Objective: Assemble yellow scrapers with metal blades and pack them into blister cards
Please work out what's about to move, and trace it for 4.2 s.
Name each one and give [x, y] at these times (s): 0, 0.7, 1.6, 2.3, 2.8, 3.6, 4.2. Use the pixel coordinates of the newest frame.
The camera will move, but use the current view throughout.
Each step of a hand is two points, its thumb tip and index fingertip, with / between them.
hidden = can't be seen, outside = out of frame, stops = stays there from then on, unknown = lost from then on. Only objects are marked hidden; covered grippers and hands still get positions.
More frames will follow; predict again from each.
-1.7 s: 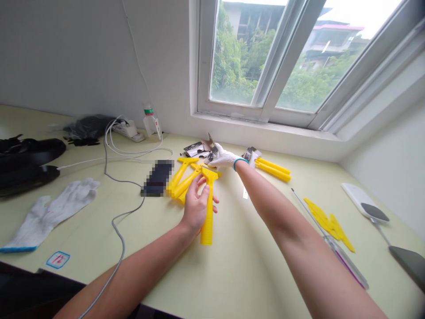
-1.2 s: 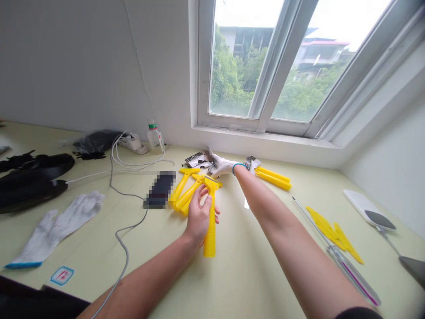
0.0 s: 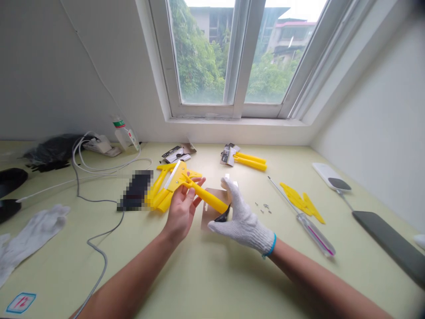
yellow scraper with blade: [198, 190] [199, 195] [208, 205] [234, 223] [242, 227] [244, 156] [247, 161]
black and white packaging card: [215, 210] [209, 211] [214, 217] [219, 204] [223, 203] [225, 148] [232, 149]
left hand: [195, 186]/[194, 178] [200, 192]/[197, 180] [201, 197]/[208, 191] [204, 202]/[206, 179] [204, 202]/[211, 185] [222, 144]/[222, 146] [232, 150]/[230, 148]
right hand: [212, 225]/[225, 180] [224, 250]/[227, 183] [229, 216]/[220, 215] [232, 198]/[221, 200] [237, 198]/[230, 190] [286, 177]/[284, 172] [259, 188]/[243, 188]

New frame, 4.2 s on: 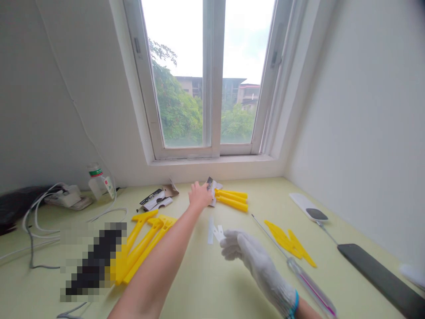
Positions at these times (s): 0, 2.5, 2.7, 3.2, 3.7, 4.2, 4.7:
yellow scraper with blade: [228, 201] [220, 209] stops
yellow scraper handle: [147, 253] [147, 253] [161, 232] [161, 230] [176, 245] [200, 301] outside
metal scraper blade: hidden [222, 245] [222, 245] [223, 240] [218, 228] [220, 251] [208, 266]
left hand: [212, 190]/[211, 188] [129, 290]/[139, 279] [160, 237]/[161, 232] [161, 237]/[155, 234] [178, 236]/[187, 235] [205, 278]/[217, 282] [207, 280]/[213, 270]
right hand: [238, 236]/[224, 237] [229, 243]/[225, 233] [225, 253]/[215, 226] [223, 238]/[213, 216] [218, 224]/[216, 203] [212, 241]/[204, 212] [201, 258]/[195, 239]

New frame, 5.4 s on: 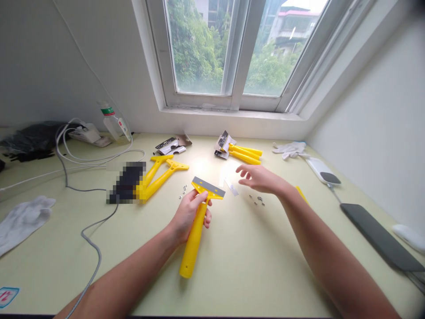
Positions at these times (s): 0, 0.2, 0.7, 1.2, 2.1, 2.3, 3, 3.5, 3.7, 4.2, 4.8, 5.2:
yellow scraper handle: [197, 227] [195, 228] [196, 231] [197, 232] [196, 234] [198, 235] [199, 236] [198, 236] [198, 236] [198, 233] [170, 201] [175, 209]
metal scraper blade: [209, 186] [206, 187] [207, 189] [207, 190] [210, 193] [213, 194] [205, 190] [206, 188] [207, 187] [213, 189] [171, 162] [181, 168]
yellow plastic clamp plate: [306, 199] [306, 199] [307, 199] [303, 181] [231, 180] [238, 167] [218, 193] [210, 199] [211, 197] [212, 196] [163, 170] [171, 175]
left hand: [209, 190]/[208, 196] [207, 187]/[204, 197] [209, 189]/[207, 201] [210, 190]/[207, 201] [209, 189]/[211, 203] [212, 191]/[213, 205] [202, 188]/[213, 203] [209, 192]/[214, 203] [212, 192]/[216, 202] [213, 194]/[212, 206] [176, 167]/[175, 173] [186, 172]/[185, 180]
right hand: [241, 180]/[238, 174] [270, 177]/[267, 172] [297, 193]/[295, 185] [296, 173]/[296, 179] [238, 180]/[231, 171] [244, 164]/[238, 161] [216, 191]/[212, 188] [210, 196]/[214, 194] [209, 196]/[215, 191] [214, 182]/[216, 189] [181, 206]/[184, 206] [201, 196]/[203, 197]

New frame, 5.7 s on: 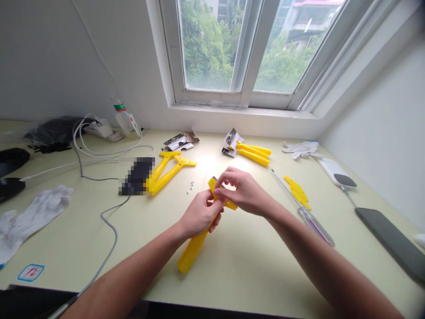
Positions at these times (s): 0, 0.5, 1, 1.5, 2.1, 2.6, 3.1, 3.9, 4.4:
yellow scraper handle: [202, 232] [203, 231] [217, 205] [203, 201] [197, 216] [206, 228] stops
metal scraper blade: [210, 179] [230, 196] [235, 190] [220, 177] [214, 172] [227, 185] stops
yellow plastic clamp plate: [222, 194] [225, 196] [230, 191] [217, 182] hidden hidden hidden hidden hidden
left hand: [228, 195]/[221, 204] [226, 194]/[222, 209] [222, 206]/[230, 194] [214, 196]/[216, 177] [217, 191]/[216, 185] [229, 205]/[233, 195] stops
right hand: [216, 189]/[218, 189] [217, 191]/[216, 191] [223, 183]/[224, 185] [255, 185]/[254, 187] [264, 196]/[265, 200] [243, 200]/[238, 200] [238, 201]/[238, 201] stops

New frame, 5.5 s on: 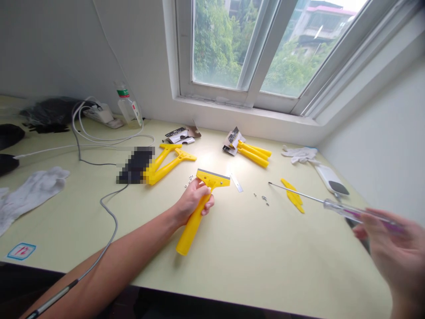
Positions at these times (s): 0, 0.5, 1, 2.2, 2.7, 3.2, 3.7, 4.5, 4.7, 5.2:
yellow scraper handle: [197, 213] [198, 216] [199, 215] [198, 212] [195, 208] [196, 208] [194, 203] stops
metal scraper blade: [214, 174] [215, 175] [216, 176] [208, 172] [201, 167] [201, 166] [197, 163] stops
screwdriver with clear purple handle: hidden hidden hidden hidden [274, 169] [275, 165] [274, 166] [270, 166] [267, 164] [266, 167]
left hand: [215, 191]/[212, 182] [215, 192]/[213, 184] [217, 194]/[215, 186] [214, 186]/[207, 182] [210, 180]/[203, 178] [210, 180]/[203, 177] [208, 177]/[200, 174] stops

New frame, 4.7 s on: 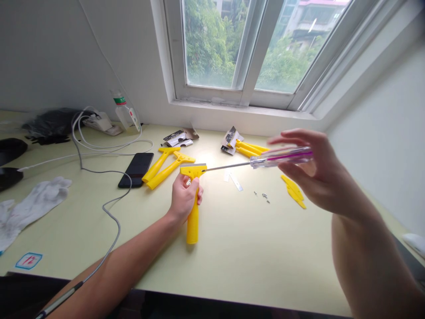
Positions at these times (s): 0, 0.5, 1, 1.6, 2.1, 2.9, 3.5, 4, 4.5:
yellow scraper handle: [193, 204] [193, 204] [193, 204] [188, 198] [192, 203] [240, 188] [243, 185] [239, 189] [234, 193]
metal scraper blade: [193, 165] [194, 165] [194, 166] [185, 160] [193, 162] [238, 151] [240, 148] [235, 152] [228, 155]
screwdriver with clear purple handle: [260, 162] [260, 164] [259, 162] [273, 165] [243, 207] [229, 200] stops
black smartphone: [136, 169] [136, 169] [136, 169] [136, 169] [136, 169] [136, 169] [137, 170] [141, 160] [138, 156]
left hand: [204, 178]/[197, 175] [204, 179]/[198, 176] [203, 178]/[198, 175] [196, 171]/[189, 169] [202, 174]/[197, 171] [142, 139]/[146, 130] [156, 156]/[143, 152] [155, 148]/[135, 139] [174, 147]/[173, 145]
right hand: [277, 165]/[281, 138] [277, 162]/[277, 141] [276, 158]/[276, 143] [292, 163]/[290, 157] [254, 219]/[252, 208] [232, 204]/[229, 195] [235, 202]/[232, 192] [233, 206]/[229, 193] [228, 213]/[225, 200]

